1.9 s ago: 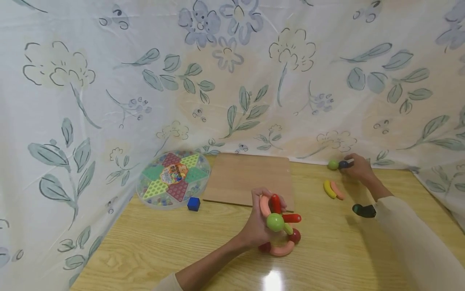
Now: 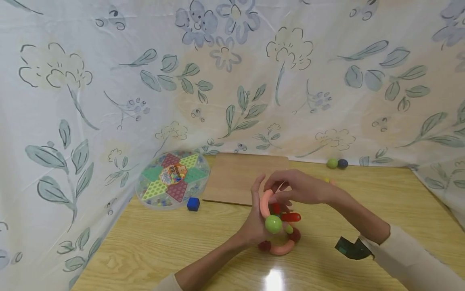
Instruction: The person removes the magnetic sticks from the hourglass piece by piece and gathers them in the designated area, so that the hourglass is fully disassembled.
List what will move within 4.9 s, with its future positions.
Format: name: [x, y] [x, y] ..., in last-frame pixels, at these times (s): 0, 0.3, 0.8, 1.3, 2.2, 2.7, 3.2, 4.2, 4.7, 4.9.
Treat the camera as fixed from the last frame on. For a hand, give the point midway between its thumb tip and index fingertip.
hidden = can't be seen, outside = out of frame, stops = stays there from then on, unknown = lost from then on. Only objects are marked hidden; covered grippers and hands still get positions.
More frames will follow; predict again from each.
pink curved magnetic stick: [264, 202] [265, 200] [269, 198] [262, 206] [250, 216] [255, 199] [257, 187] [267, 188] [272, 194] [272, 195]
green magnetic ball: [273, 224] [269, 224] [267, 223] [259, 226] [261, 223] [261, 217] [253, 205] [259, 205] [260, 210] [260, 210]
left hand: [278, 200] [281, 199] [292, 208] [295, 224] [295, 227] [296, 228] [295, 226] [294, 208] [295, 216] [294, 220]
right hand: [270, 198] [272, 194] [273, 195] [273, 200] [252, 215] [259, 199] [261, 187] [271, 185] [276, 192] [278, 196]

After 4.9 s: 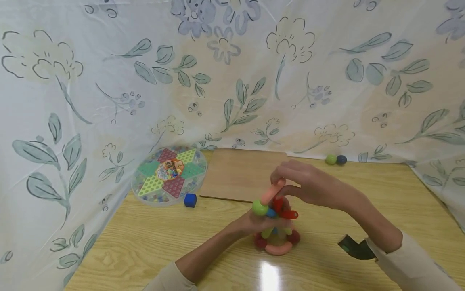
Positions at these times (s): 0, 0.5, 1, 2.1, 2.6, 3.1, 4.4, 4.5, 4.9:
pink curved magnetic stick: [272, 192] [268, 192] [273, 179] [270, 194] [270, 190] [272, 176] [341, 176] [343, 178] [341, 181]
green magnetic ball: [260, 208] [265, 206] [264, 193] [265, 208] [264, 206] [263, 204] [263, 210] stops
left hand: [294, 217] [292, 211] [293, 217] [279, 210] [279, 207] [271, 210] [289, 200] stops
right hand: [278, 193] [274, 188] [276, 177] [276, 190] [272, 187] [275, 177] [343, 176] [346, 177] [345, 181]

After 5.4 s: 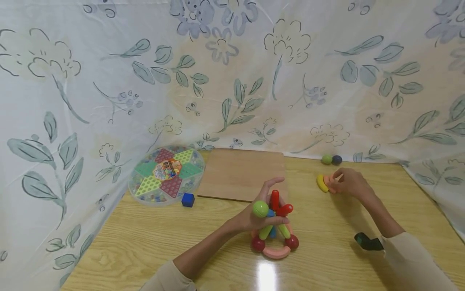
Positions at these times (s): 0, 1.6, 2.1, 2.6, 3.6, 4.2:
green magnetic ball: [260, 209] [263, 209] [261, 211] [268, 199] [342, 172] [350, 168]
left hand: [288, 200] [291, 210] [280, 219] unknown
right hand: [335, 182] [270, 205] [263, 217] [266, 206] [340, 174] [351, 173]

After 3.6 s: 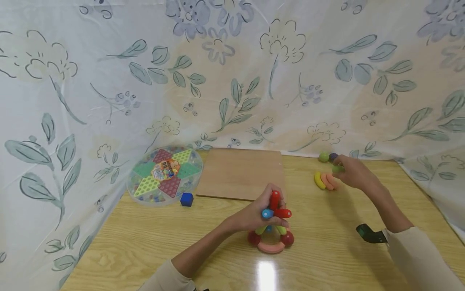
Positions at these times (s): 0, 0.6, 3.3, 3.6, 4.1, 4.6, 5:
green magnetic ball: [338, 170] [346, 166] [343, 157] stops
magnetic stick-and-ball hourglass: [271, 233] [270, 233] [267, 230] [267, 230] [266, 229] [264, 225] [269, 234]
left hand: [286, 214] [285, 215] [281, 212] [281, 212] [281, 215] [281, 215] [287, 227]
right hand: [336, 171] [348, 170] unknown

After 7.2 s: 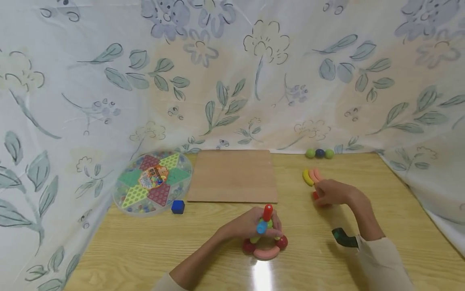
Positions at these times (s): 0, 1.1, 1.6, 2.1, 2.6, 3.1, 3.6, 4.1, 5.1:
red magnetic stick: [267, 213] [266, 212] [266, 212] [266, 213] [267, 212] [269, 212] [270, 212] [284, 200] [326, 190]
left hand: [282, 236] [280, 237] [280, 235] [281, 235] [277, 235] [272, 231] [268, 229] [268, 230] [266, 227]
right hand: [320, 202] [308, 197] [267, 213] [267, 220] [267, 220] [267, 220] [270, 216] [285, 204] [328, 191]

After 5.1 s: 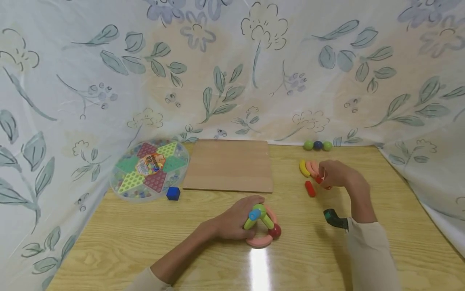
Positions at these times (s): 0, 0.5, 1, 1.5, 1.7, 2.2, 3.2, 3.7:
red magnetic stick: [321, 181] [320, 191] stops
light blue magnetic stick: [254, 215] [254, 215] [254, 215] [254, 215] [254, 215] [255, 213] [261, 195] [285, 178]
left hand: [261, 216] [261, 216] [261, 216] [261, 215] [262, 215] [270, 219] [267, 219] [263, 214]
right hand: [324, 182] [318, 185] [315, 187] [297, 180] [276, 193] [253, 224] [261, 198] [285, 185]

